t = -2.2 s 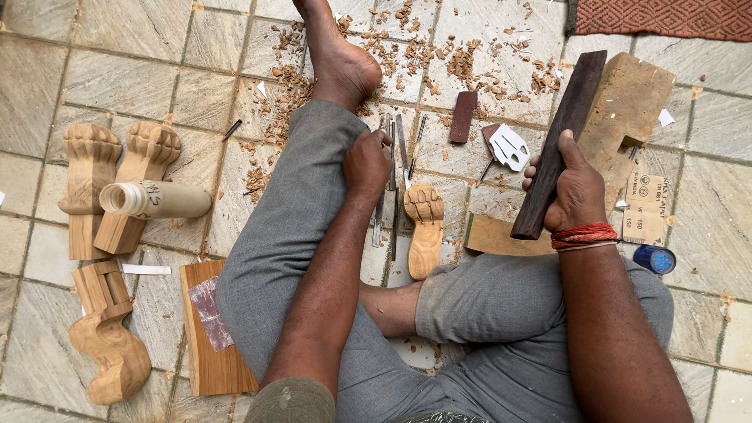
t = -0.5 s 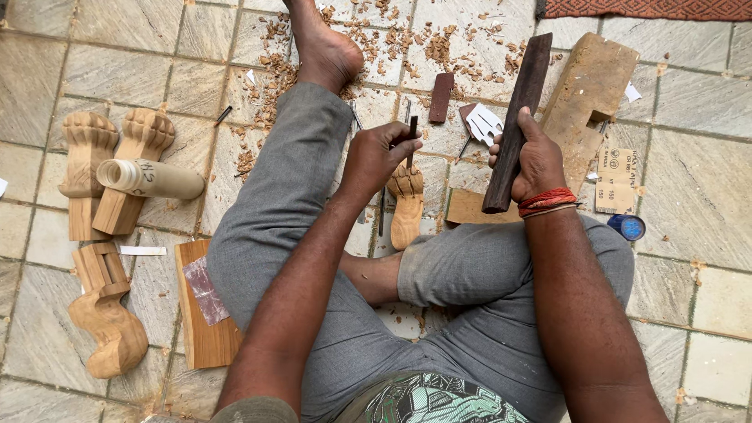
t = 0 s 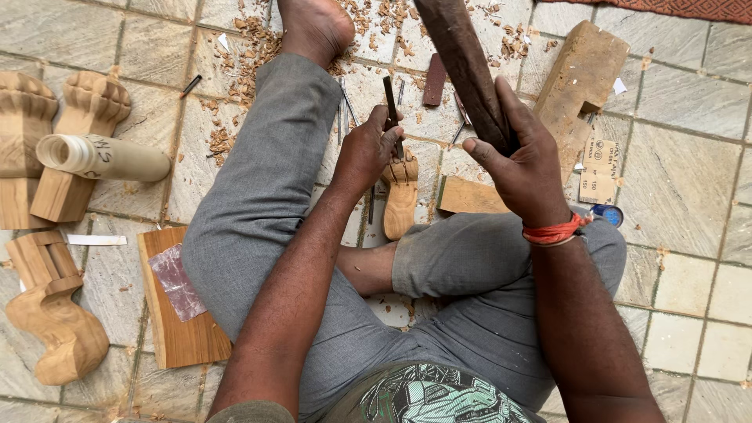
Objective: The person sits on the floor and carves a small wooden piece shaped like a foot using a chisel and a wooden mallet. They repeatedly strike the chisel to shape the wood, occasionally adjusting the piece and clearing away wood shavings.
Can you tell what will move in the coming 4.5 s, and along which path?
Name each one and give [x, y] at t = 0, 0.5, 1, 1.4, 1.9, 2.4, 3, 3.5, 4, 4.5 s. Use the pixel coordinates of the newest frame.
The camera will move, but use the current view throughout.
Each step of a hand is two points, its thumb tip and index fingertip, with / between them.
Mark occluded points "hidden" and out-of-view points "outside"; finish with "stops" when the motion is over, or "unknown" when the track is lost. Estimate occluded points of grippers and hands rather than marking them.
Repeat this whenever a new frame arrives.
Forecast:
dark wooden mallet: [472, 76] [480, 99] [466, 124] [507, 91] [497, 77] [481, 83] [502, 101] [526, 104] [449, 163] [501, 145]
dark narrow chisel: [392, 115] [400, 114] [411, 131] [393, 117] [405, 114] [410, 115] [403, 134] [402, 135] [402, 139] [401, 143]
left hand: [401, 131]/[398, 122] [404, 140]/[398, 123] [412, 149]/[402, 138] [406, 133]/[397, 122] [411, 135]/[404, 125] [412, 139]/[404, 128] [409, 150]/[403, 135] [408, 149]/[403, 138] [401, 164]/[405, 149] [403, 155]/[398, 150]
right hand: [465, 146]/[505, 76] [473, 138]/[489, 62] [474, 169]/[487, 104] [488, 137]/[526, 88] [465, 111]/[487, 44] [476, 122]/[482, 51] [487, 137]/[519, 83] [498, 127]/[537, 80] [467, 192]/[479, 140] [497, 190]/[522, 120]

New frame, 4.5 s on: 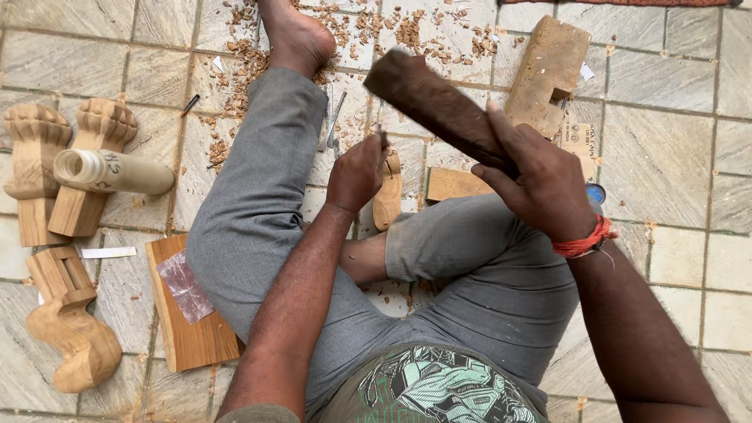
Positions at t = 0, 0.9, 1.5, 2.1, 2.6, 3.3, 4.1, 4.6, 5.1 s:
dark wooden mallet: [470, 129] [479, 89] [429, 48] [409, 81] [446, 115] [436, 151] [532, 90] [507, 96] [489, 93]
dark narrow chisel: [383, 141] [354, 119] [360, 110] [357, 127] [356, 129] [350, 127] [342, 125] [343, 116] [354, 122]
left hand: [386, 152]/[380, 147] [365, 132]/[355, 127] [369, 135]/[360, 130] [365, 144]/[361, 137] [365, 140]/[360, 130] [369, 155]/[367, 149] [353, 133]/[345, 126] [358, 128]/[350, 121] [366, 139]/[358, 129]
right hand: [471, 173]/[486, 103] [461, 134]/[495, 69] [395, 77]/[400, 22] [417, 123]/[418, 54] [441, 165]/[464, 104] [445, 156]/[464, 148] [511, 123]/[537, 124] [502, 122]/[525, 120] [480, 122]/[505, 108]

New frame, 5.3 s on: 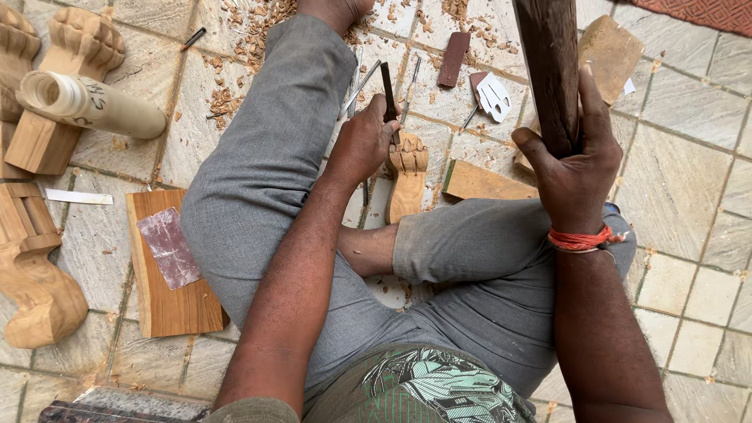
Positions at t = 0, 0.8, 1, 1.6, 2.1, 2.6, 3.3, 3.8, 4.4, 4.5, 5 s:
dark wooden mallet: [556, 88] [488, 68] [493, 37] [531, 62] [537, 66] [489, 125] [567, 60] [548, 52] [480, 54] [513, 45] [528, 55]
dark narrow chisel: [390, 102] [394, 104] [392, 101] [380, 108] [391, 116] [383, 105] [373, 90] [396, 88] [404, 91] [403, 91] [389, 113]
left hand: [399, 124]/[393, 112] [398, 122]/[391, 111] [395, 126]/[390, 113] [394, 124]/[387, 113] [399, 132]/[395, 120] [396, 147]/[397, 143] [391, 106]/[382, 93] [404, 109]/[397, 102] [406, 115]/[398, 107] [405, 119]/[398, 108] [402, 132]/[396, 120]
right hand: [517, 137]/[582, 85] [495, 63]/[493, 21] [488, 64]/[487, 16] [512, 103]/[550, 42] [534, 83]/[566, 86] [498, 105]/[514, 110] [540, 83]/[570, 84] [507, 76]/[545, 29] [482, 71]/[497, 23] [484, 69]/[509, 16] [515, 86]/[547, 40]

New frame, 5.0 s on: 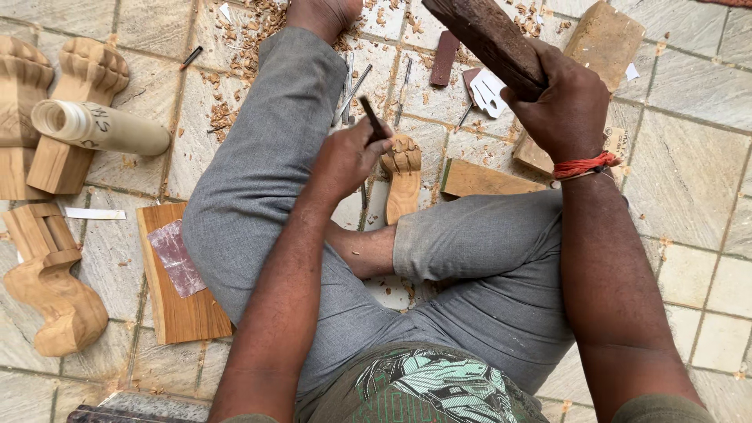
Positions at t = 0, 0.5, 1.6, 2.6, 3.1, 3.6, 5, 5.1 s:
dark wooden mallet: [511, 59] [523, 78] [521, 62] [509, 62] [510, 70] [509, 69] [468, 84] [441, 92]
dark narrow chisel: [376, 125] [390, 135] [355, 110] [345, 109] hidden hidden hidden hidden
flat steel chisel: hidden hidden hidden hidden hidden [335, 132] [351, 140] [345, 140]
left hand: [390, 143]/[384, 131] [393, 147]/[387, 137] [372, 122]/[362, 108] [367, 121]/[353, 105] [339, 153]/[335, 149] [356, 159]/[342, 151] [368, 133]/[359, 134] [368, 135]/[360, 136]
right hand: [501, 89]/[528, 42] [498, 91]/[532, 80] [515, 95]/[545, 86] [503, 99]/[533, 83] [508, 110]/[539, 83] [505, 109]/[536, 81] [458, 123]/[486, 73] [436, 139]/[456, 68]

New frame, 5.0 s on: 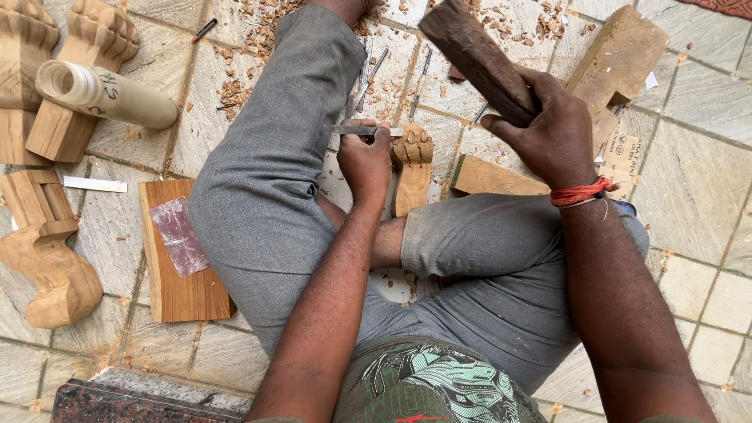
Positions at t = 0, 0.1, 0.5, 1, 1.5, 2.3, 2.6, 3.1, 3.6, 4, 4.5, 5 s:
dark wooden mallet: [493, 82] [468, 88] [440, 97] [412, 89] [454, 108] [405, 99] [410, 92] [456, 92] [474, 91] [563, 85] [555, 81] [527, 53]
flat steel chisel: [367, 130] [362, 131] [374, 139] [372, 129] [380, 139] [371, 129] [373, 132] [382, 136] [410, 139] [362, 111] [414, 91] [424, 95]
left hand: [385, 125]/[375, 126] [385, 128]/[376, 127] [386, 131]/[380, 134] [387, 132]/[384, 132] [395, 129]/[387, 132] [385, 131]/[380, 130] [386, 134]/[381, 133] [391, 135]/[381, 140] [424, 147]/[418, 137] [375, 118]/[365, 100] [417, 110]/[413, 98] [423, 118]/[415, 107]
right hand: [480, 121]/[513, 73] [459, 135]/[486, 64] [417, 99]/[370, 80] [415, 99]/[387, 67] [441, 115]/[412, 77] [410, 142]/[401, 78] [416, 115]/[378, 60] [431, 105]/[385, 65] [484, 131]/[478, 59] [542, 109]/[578, 65] [530, 98]/[564, 43] [497, 83]/[518, 38]

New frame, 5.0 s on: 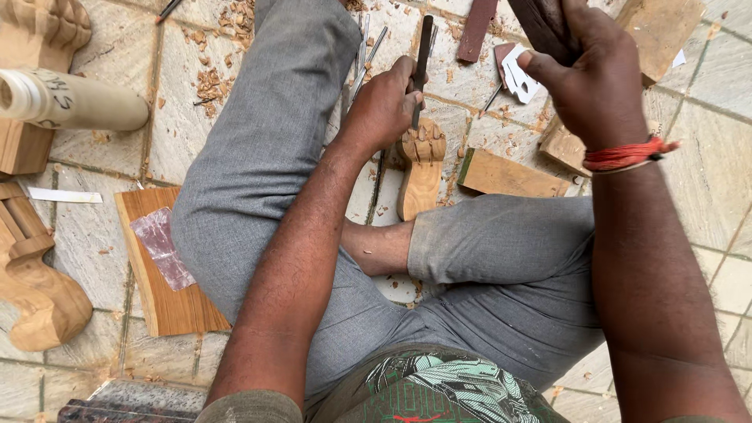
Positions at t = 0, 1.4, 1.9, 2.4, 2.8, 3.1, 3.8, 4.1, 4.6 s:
dark wooden mallet: [550, 29] [609, 91] [567, 136] [566, 137] [548, 153] [557, 148] [559, 134] [584, 149] [590, 143]
flat steel chisel: [421, 71] [459, 116] [457, 115] [457, 107] [458, 108] [459, 110] [425, 75] [362, 80] hidden
left hand: [420, 99]/[411, 85] [476, 110]/[475, 115] [473, 104]/[471, 116] [459, 94]/[461, 111] [479, 104]/[480, 112] [476, 97]/[477, 110] [423, 70]/[437, 86] [363, 91]/[361, 90] [444, 82]/[425, 83]
right hand: [511, 67]/[540, 10] [597, 99]/[597, 76] [527, 171]/[591, 116] [527, 182]/[594, 120] [522, 188]/[556, 133] [534, 182]/[563, 129] [543, 175]/[576, 110] [577, 149]/[570, 132] [578, 146]/[585, 113]

